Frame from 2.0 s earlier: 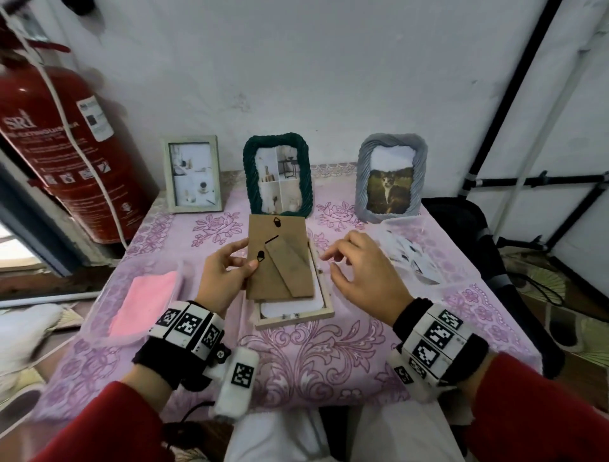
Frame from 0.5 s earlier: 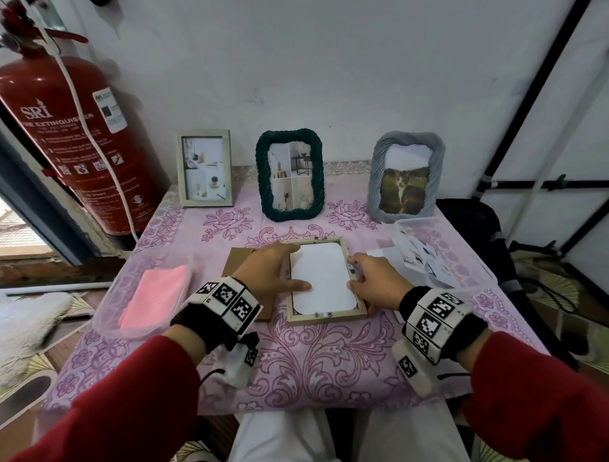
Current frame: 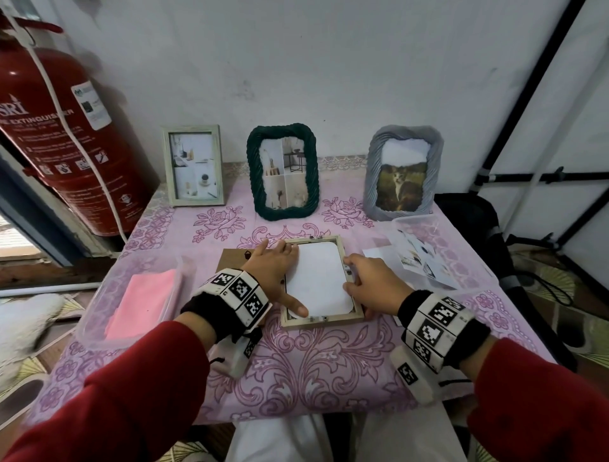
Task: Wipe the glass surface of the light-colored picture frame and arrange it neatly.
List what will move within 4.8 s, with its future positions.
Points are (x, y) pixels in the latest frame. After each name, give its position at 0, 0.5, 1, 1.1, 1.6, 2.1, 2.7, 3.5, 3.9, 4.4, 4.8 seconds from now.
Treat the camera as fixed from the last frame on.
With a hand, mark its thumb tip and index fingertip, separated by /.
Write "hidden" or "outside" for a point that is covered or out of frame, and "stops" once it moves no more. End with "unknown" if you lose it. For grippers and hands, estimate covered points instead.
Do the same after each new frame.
light wooden picture frame: (318, 280) (318, 280) (319, 280) (319, 279) (317, 280) (318, 278) (318, 280) (338, 269) stops
white rounded-corner photo sheet: (319, 279) (319, 279) (319, 279) (320, 279) (317, 281) (317, 279) (317, 274) (324, 250) (350, 258) (379, 269) (392, 279)
rectangular collage photo print: (424, 258) (424, 258) (424, 258) (424, 258) (424, 258) (424, 258) (424, 258) (424, 258) (424, 258) (462, 239) (460, 244)
clear plastic tray with blue dot: (441, 253) (441, 253) (441, 253) (441, 253) (441, 253) (441, 253) (441, 253) (441, 253) (445, 240) (456, 245) (453, 244)
left hand: (305, 312)/(297, 243) (307, 311)/(301, 244) (308, 310)/(307, 244) (312, 306)/(310, 244) (309, 273)/(286, 248) (310, 266)/(285, 250) (297, 276)/(306, 230) (301, 260)/(298, 222) (328, 266)/(324, 228) (363, 276)/(355, 242) (388, 285)/(371, 252)
right hand: (347, 281)/(342, 260) (341, 285)/(343, 254) (337, 288)/(341, 254) (337, 288)/(340, 254) (337, 289)/(340, 254) (337, 287)/(339, 253) (336, 288)/(340, 254) (391, 258)/(395, 231) (402, 285)/(411, 254) (444, 260)/(442, 247) (434, 267)/(431, 254)

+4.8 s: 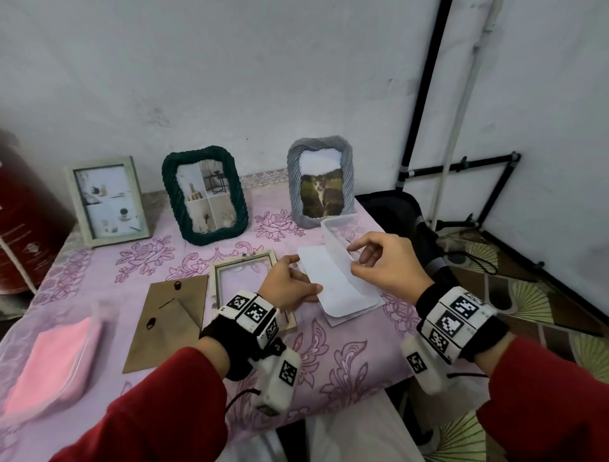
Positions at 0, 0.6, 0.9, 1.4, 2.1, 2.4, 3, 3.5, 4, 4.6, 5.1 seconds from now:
light wooden picture frame: (244, 281) (244, 281) (244, 281) (244, 281) (244, 281) (244, 281) (244, 281) (244, 281) (244, 281) (220, 309) (219, 311)
brown frame backing board: (169, 321) (169, 321) (169, 321) (169, 321) (169, 321) (169, 321) (169, 321) (169, 321) (169, 321) (154, 326) (154, 321)
white rounded-corner photo sheet: (334, 281) (339, 293) stops
rectangular collage photo print: (339, 244) (336, 251) (346, 238) (365, 213) (239, 236) (215, 271) (221, 294) (229, 298) (237, 303) stops
left hand: (319, 289)/(302, 260) (316, 266)/(309, 245) (339, 260)/(322, 236) (339, 260)/(320, 232) (234, 234)/(227, 208) (222, 264)/(206, 212) (224, 295)/(214, 243) (228, 303)/(214, 252) (240, 306)/(226, 276) (187, 307)/(164, 285) (164, 292)/(144, 272)
right hand: (354, 265)/(349, 253) (341, 269)/(343, 258) (361, 244)/(364, 245) (384, 202)/(385, 214) (284, 225)/(283, 198) (273, 251)/(256, 207) (270, 280)/(252, 237) (266, 294)/(258, 243) (261, 299)/(261, 259) (279, 292)/(269, 252) (281, 293)/(273, 263)

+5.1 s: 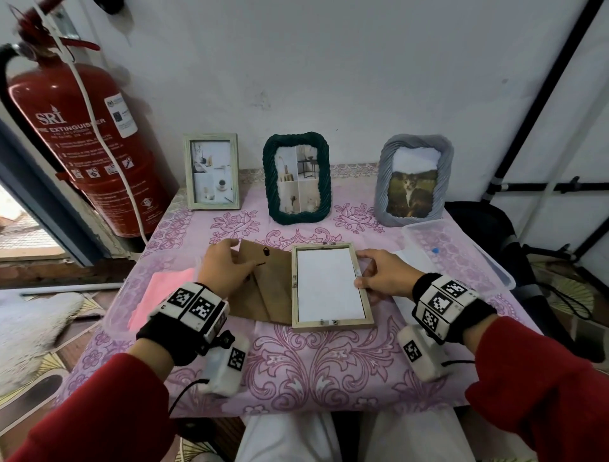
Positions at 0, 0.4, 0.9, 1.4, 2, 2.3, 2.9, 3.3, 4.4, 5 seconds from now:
brown frame backing board: (261, 282) (272, 260) (302, 257) (329, 282) stops
left hand: (254, 260)/(238, 239) (260, 236)/(262, 215) (283, 244)/(275, 225) (308, 274)/(296, 257) (312, 282)/(295, 256) (300, 271)/(295, 259) (299, 272)/(294, 260) (304, 276)/(297, 263) (304, 292)/(301, 279) (303, 292)/(301, 279)
right hand: (358, 284)/(351, 254) (357, 283)/(353, 254) (356, 281)/(352, 253) (356, 281)/(353, 256) (353, 280)/(351, 257) (360, 269)/(353, 261) (357, 269)/(359, 262) (352, 275)/(360, 268) (353, 277)/(353, 257) (354, 277)/(354, 260)

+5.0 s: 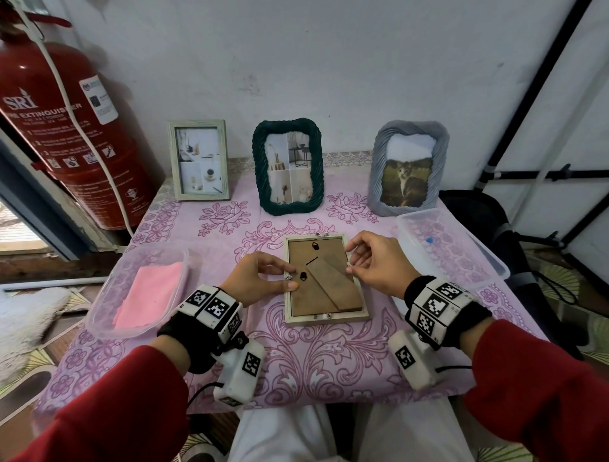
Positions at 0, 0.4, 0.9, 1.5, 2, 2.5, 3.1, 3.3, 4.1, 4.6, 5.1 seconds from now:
left hand: (296, 284)/(294, 271) (293, 280)/(294, 271) (292, 280)/(294, 274) (309, 285)/(305, 275) (319, 324)/(324, 310) (322, 321)/(326, 305) (319, 328)/(319, 317) (318, 321)/(319, 311) (328, 315)/(323, 307) (322, 322)/(325, 306) (295, 281)/(279, 272)
right hand: (348, 269)/(347, 252) (347, 267)/(346, 258) (349, 271)/(340, 258) (349, 244)/(335, 240) (340, 236)/(326, 229) (333, 233)/(317, 231) (332, 242)/(319, 234) (330, 242)/(321, 234) (336, 242)/(326, 239) (342, 242)/(321, 243) (325, 260)/(315, 256)

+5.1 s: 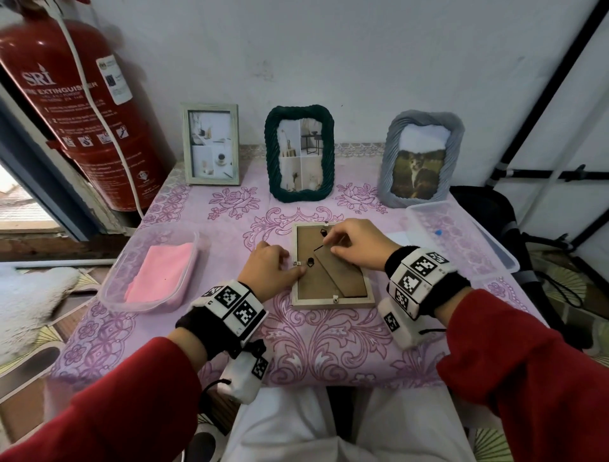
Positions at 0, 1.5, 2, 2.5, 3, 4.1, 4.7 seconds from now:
light wooden picture frame: (330, 263) (317, 231) (305, 254) (306, 259) (308, 259) (299, 260) (296, 260)
rectangular collage photo print: hidden (317, 231) (305, 254) (306, 259) (308, 258) (322, 267) (320, 267)
pink cleaning cloth: (160, 272) (160, 272) (160, 272) (160, 272) (165, 272) (295, 260) (292, 255)
left hand: (303, 266)/(287, 257) (286, 228)/(272, 205) (279, 245)/(269, 224) (232, 231)/(234, 218) (176, 279)/(185, 254) (295, 251)/(301, 242) (283, 286)/(273, 221)
right hand: (333, 247)/(324, 243) (342, 194)/(344, 190) (326, 242)/(327, 228) (327, 247)/(328, 222) (329, 249)/(332, 221) (321, 252)/(321, 218) (300, 237)/(299, 223)

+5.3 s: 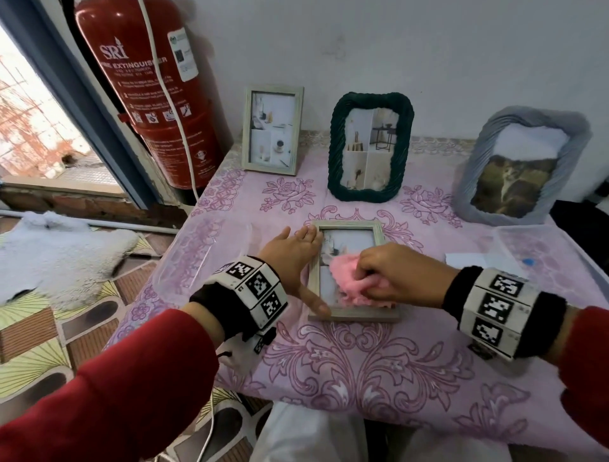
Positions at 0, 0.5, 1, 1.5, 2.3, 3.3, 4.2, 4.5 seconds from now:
rectangular collage photo print: (343, 245) (347, 241) (351, 275) (350, 282) (354, 280) (353, 287) (346, 251) (354, 276)
pink cleaning cloth: (354, 280) (334, 280) (347, 242) (358, 258) (343, 248) (344, 259) (347, 285) (352, 245)
right hand: (362, 286)/(362, 283) (329, 289)/(329, 284) (347, 242)/(348, 242) (353, 258)/(357, 258) (336, 248)/(338, 246) (339, 257)/(340, 257) (351, 293)/(346, 291) (348, 243)/(347, 243)

